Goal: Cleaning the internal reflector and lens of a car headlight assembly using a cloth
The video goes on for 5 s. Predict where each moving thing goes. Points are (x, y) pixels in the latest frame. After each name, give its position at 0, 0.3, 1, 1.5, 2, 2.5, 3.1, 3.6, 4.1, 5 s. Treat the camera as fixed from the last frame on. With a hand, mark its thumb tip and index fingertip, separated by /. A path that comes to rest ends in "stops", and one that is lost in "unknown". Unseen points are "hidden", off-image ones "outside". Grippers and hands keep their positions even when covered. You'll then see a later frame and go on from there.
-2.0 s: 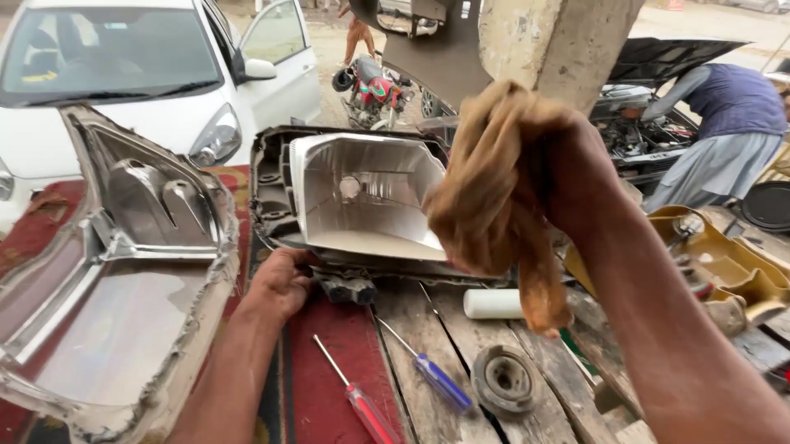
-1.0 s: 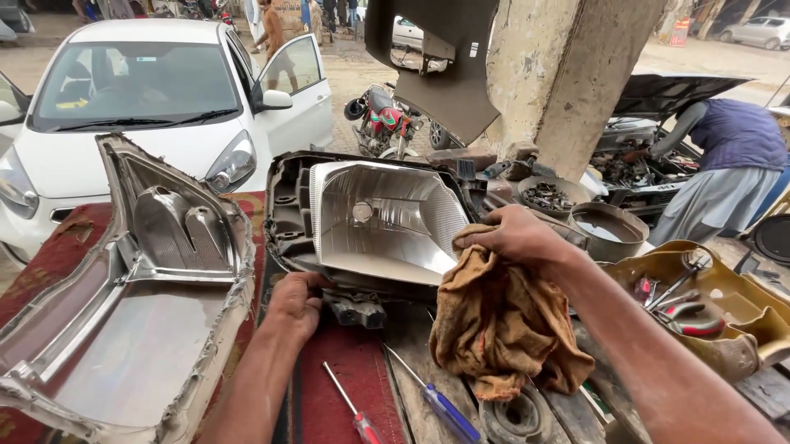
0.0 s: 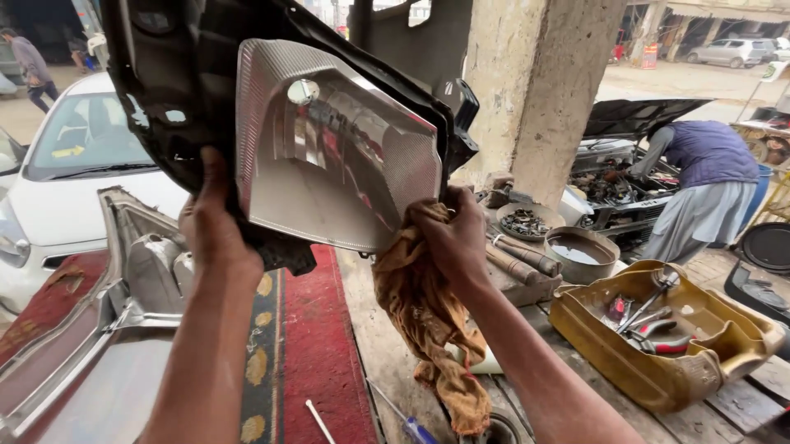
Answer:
black headlight housing with chrome reflector: (302, 130) (290, 152) (272, 165) (273, 163) (280, 152) (264, 168) (269, 162) (274, 163) (256, 171) (252, 177)
brown cloth rag: (422, 308) (425, 317) (456, 315) (437, 363) (360, 256) (445, 352) (374, 266) (412, 295) (367, 330) (443, 351)
left hand: (214, 149)/(228, 155) (217, 176)/(224, 184) (203, 187)/(212, 218) (208, 198)/(210, 211) (215, 179)/(217, 193) (202, 199)/(210, 215) (210, 189)/(215, 204) (212, 200)/(215, 207) (197, 213)/(204, 224) (196, 217)/(201, 231)
right hand: (408, 213)/(432, 196) (401, 227)/(428, 204) (470, 228)/(464, 246) (431, 333)/(424, 276) (265, 234)/(264, 172) (429, 296)/(438, 291) (273, 264)/(242, 222) (430, 231)/(421, 228) (355, 268)/(350, 232) (421, 275)/(412, 272)

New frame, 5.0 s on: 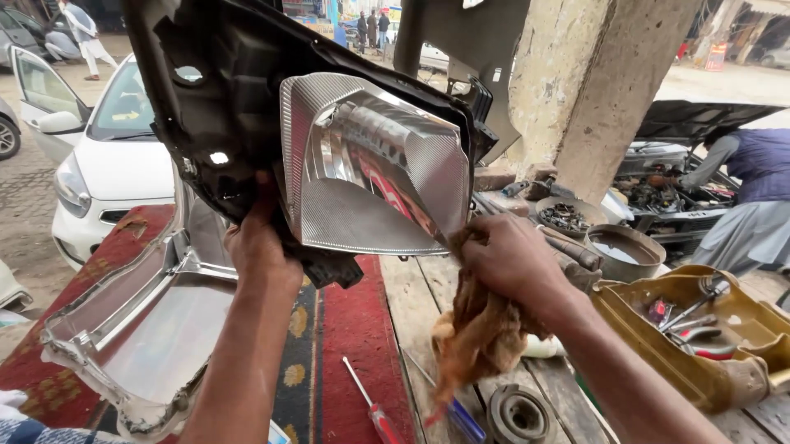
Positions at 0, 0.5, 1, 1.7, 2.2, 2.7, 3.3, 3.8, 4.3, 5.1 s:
black headlight housing with chrome reflector: (318, 142) (327, 139) (328, 140) (317, 146) (316, 147) (308, 150) (307, 161) (308, 157) (310, 157) (309, 150)
brown cloth rag: (481, 327) (470, 323) (471, 319) (489, 344) (362, 245) (438, 296) (467, 306) (359, 225) (349, 253) (331, 197)
left hand: (269, 173)/(269, 188) (271, 166)/(272, 184) (272, 166)/(276, 186) (267, 179)/(272, 187) (270, 173)/(275, 190) (264, 176)/(273, 200) (258, 191)/(270, 221) (261, 185)/(268, 205) (267, 184)/(268, 197) (265, 183)/(268, 195)
right hand: (466, 252)/(456, 249) (475, 267)/(457, 253) (505, 271)/(472, 256) (472, 312)/(445, 302) (334, 211)/(320, 167) (426, 232)/(416, 214) (454, 277)/(447, 234) (345, 168)/(371, 155) (314, 211)/(299, 177) (308, 168)/(310, 143)

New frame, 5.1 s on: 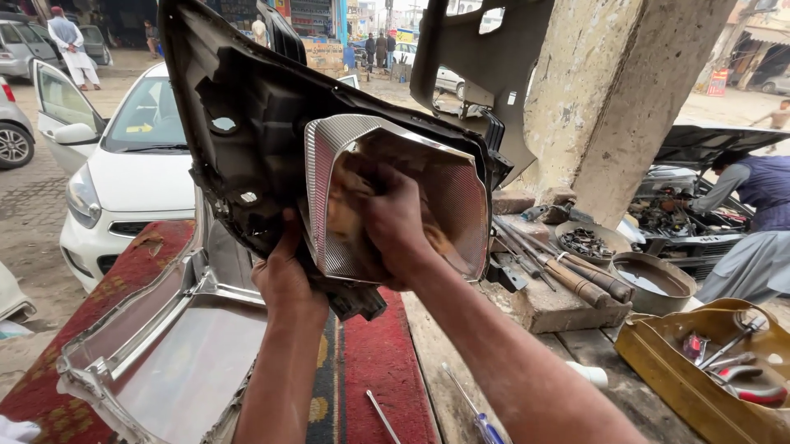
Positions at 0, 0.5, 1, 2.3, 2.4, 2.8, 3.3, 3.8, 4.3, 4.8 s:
brown cloth rag: (358, 222) (407, 245) (463, 310) (354, 285) (371, 281) (453, 323) (416, 268) (519, 341) (389, 244) (417, 266)
right hand: (336, 193)/(338, 167) (403, 209)/(412, 192) (416, 270)/(397, 248) (329, 231)/(327, 195) (351, 238)/(332, 202) (441, 289)/(428, 258) (407, 217)/(401, 203) (490, 291)/(485, 299) (372, 208)/(384, 180) (385, 213)/(381, 190)

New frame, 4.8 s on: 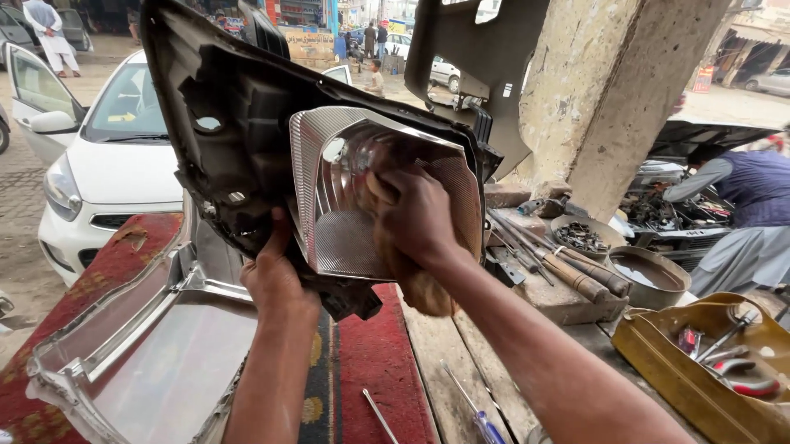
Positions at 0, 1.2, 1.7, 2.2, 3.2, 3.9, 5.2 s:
brown cloth rag: (413, 259) (396, 257) (398, 267) (459, 332) (497, 301) (429, 209) (474, 315)
right hand: (380, 204)/(376, 180) (333, 220)/(313, 186) (328, 258)/(311, 214) (432, 273)/(433, 259) (494, 255)/(496, 247) (405, 232)/(375, 205) (453, 271)/(446, 254)

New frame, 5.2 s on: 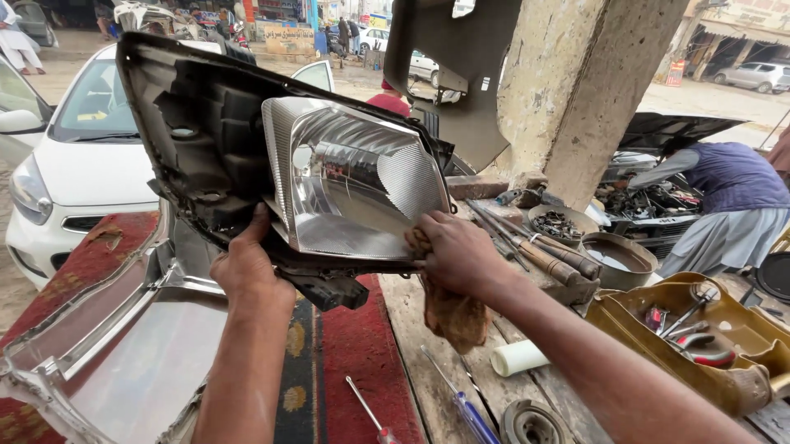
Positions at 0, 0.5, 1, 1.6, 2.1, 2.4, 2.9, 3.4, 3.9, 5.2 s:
black headlight housing with chrome reflector: (302, 170) (293, 192) (309, 175) (329, 188) (365, 191) (387, 176) (417, 166) (432, 176) (433, 179) (337, 262)
brown cloth rag: (454, 302) (410, 232) (355, 280) (423, 325) (461, 338) (469, 317) (496, 298) (516, 292) (524, 292) (400, 301)
left hand: (268, 205)/(253, 225) (260, 227)/(250, 256) (274, 202)/(264, 223) (286, 208)/(269, 246) (317, 222)/(316, 231) (343, 233)/(346, 234) (380, 241)/(382, 248) (429, 303)/(416, 330) (386, 174)/(361, 161) (369, 185)/(345, 209)
right hand: (433, 261)/(426, 244) (404, 181)/(398, 170) (327, 249)/(298, 224) (407, 318)/(375, 309) (431, 228)/(409, 281) (442, 219)/(455, 253) (478, 218)/(501, 224) (487, 216)/(498, 216) (500, 220)/(499, 213) (367, 262)/(391, 215)

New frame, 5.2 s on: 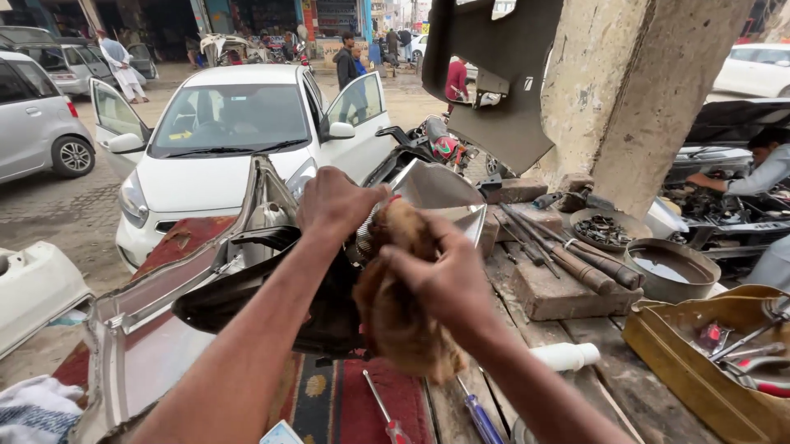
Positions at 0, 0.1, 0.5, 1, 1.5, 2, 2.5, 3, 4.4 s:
black headlight housing with chrome reflector: (352, 259) (345, 267) (356, 273) (348, 271) (319, 284) (307, 289) (309, 287) (319, 284) (349, 307)
brown cloth rag: (401, 296) (381, 292) (447, 322) (411, 324) (418, 317) (414, 358) (372, 310) (414, 373) (345, 343)
left hand: (381, 188)/(359, 210) (365, 198)/(358, 213) (394, 201)/(373, 223) (390, 198)/(351, 217) (367, 200)/(332, 212) (344, 208)/(323, 204) (337, 191)/(331, 201) (361, 199)/(347, 205) (363, 242)/(359, 240)
right hand: (368, 258)/(398, 215) (379, 274)/(370, 232) (466, 279)/(449, 261) (418, 280)/(398, 253) (426, 260)/(416, 236) (372, 359)/(380, 357) (344, 272)/(330, 249) (410, 337)/(409, 329) (338, 350)/(339, 318)

